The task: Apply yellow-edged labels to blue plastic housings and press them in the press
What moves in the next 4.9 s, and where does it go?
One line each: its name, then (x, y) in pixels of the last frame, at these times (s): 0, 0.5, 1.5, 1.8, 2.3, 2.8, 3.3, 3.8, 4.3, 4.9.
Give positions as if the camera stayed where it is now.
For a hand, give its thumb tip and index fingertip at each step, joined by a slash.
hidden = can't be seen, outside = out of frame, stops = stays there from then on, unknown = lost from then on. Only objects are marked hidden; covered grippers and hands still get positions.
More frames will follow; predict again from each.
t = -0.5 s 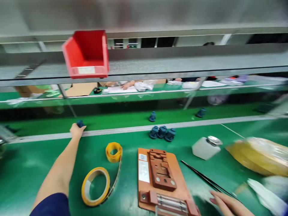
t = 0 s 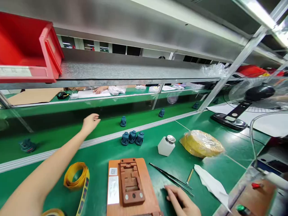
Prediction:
blue plastic housing: (123, 122) (127, 122) (130, 177) stops
yellow roll of labels: (72, 195) (72, 195) (72, 195) (72, 195) (72, 195) outside outside outside outside outside
black tweezers: (171, 177) (171, 177) (171, 177) (166, 176) (166, 177) (168, 178) (169, 174) (164, 159) (121, 151) (124, 151)
clear hinged jig cover: hidden hidden outside (134, 192) (134, 196) stops
left hand: (99, 118)/(97, 116) (129, 117)/(128, 115) outside (117, 201)/(127, 185) outside (78, 174)/(82, 164) (95, 154)/(90, 155) (96, 163)/(92, 160) (96, 170)/(93, 168) (98, 174)/(95, 176)

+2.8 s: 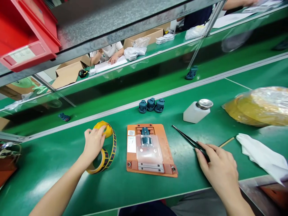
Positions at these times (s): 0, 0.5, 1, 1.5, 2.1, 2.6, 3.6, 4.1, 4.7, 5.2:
black tweezers: (191, 142) (194, 139) (184, 124) (132, 118) (136, 118) (138, 118) (164, 121) stops
left hand: (104, 133)/(106, 127) (115, 121)/(112, 121) (114, 127)/(112, 125) (114, 132)/(112, 130) (116, 134)/(115, 135) (118, 132)/(117, 135) (148, 177)/(151, 162) (147, 171)/(152, 161) (155, 169)/(152, 151) (154, 172)/(151, 147)
right hand: (197, 150)/(198, 142) (201, 149)/(201, 145) (171, 128)/(167, 126) (125, 122)/(126, 120) (126, 124)/(128, 121) (127, 125)/(129, 124) (154, 128)/(156, 129) stops

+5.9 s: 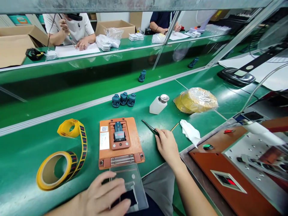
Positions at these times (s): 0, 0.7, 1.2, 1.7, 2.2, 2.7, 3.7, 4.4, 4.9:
blue plastic housing: (119, 132) (119, 132) (119, 130) (151, 135) (152, 144) (140, 149) (148, 144) (166, 151) (170, 155)
black tweezers: (152, 129) (159, 132) stops
clear hinged jig cover: (129, 188) (126, 181) (124, 182) stops
left hand: (115, 194)/(127, 194) (119, 196)/(128, 185) (112, 143)/(115, 134) (154, 126)/(151, 118) (160, 136)/(158, 125) (153, 131)/(143, 135) (155, 131)/(150, 127) (182, 167)/(168, 135) (182, 166)/(173, 138)
right hand: (155, 134)/(154, 128) (125, 134)/(117, 131) (117, 141)/(124, 131) (156, 151)/(155, 134) (166, 145)/(157, 150) (158, 145)/(140, 154) (143, 160)/(153, 138) (166, 163)/(182, 153) (175, 166)/(189, 157)

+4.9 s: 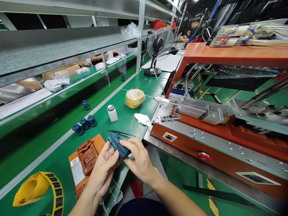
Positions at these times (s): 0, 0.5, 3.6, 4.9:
blue plastic housing: (119, 146) (118, 147) (242, 150) (243, 151)
left hand: (119, 149)/(117, 134) (118, 148)/(119, 137) (258, 159)/(235, 141) (261, 160)/(236, 143)
right hand: (125, 152)/(120, 141) (122, 156)/(119, 143) outside outside

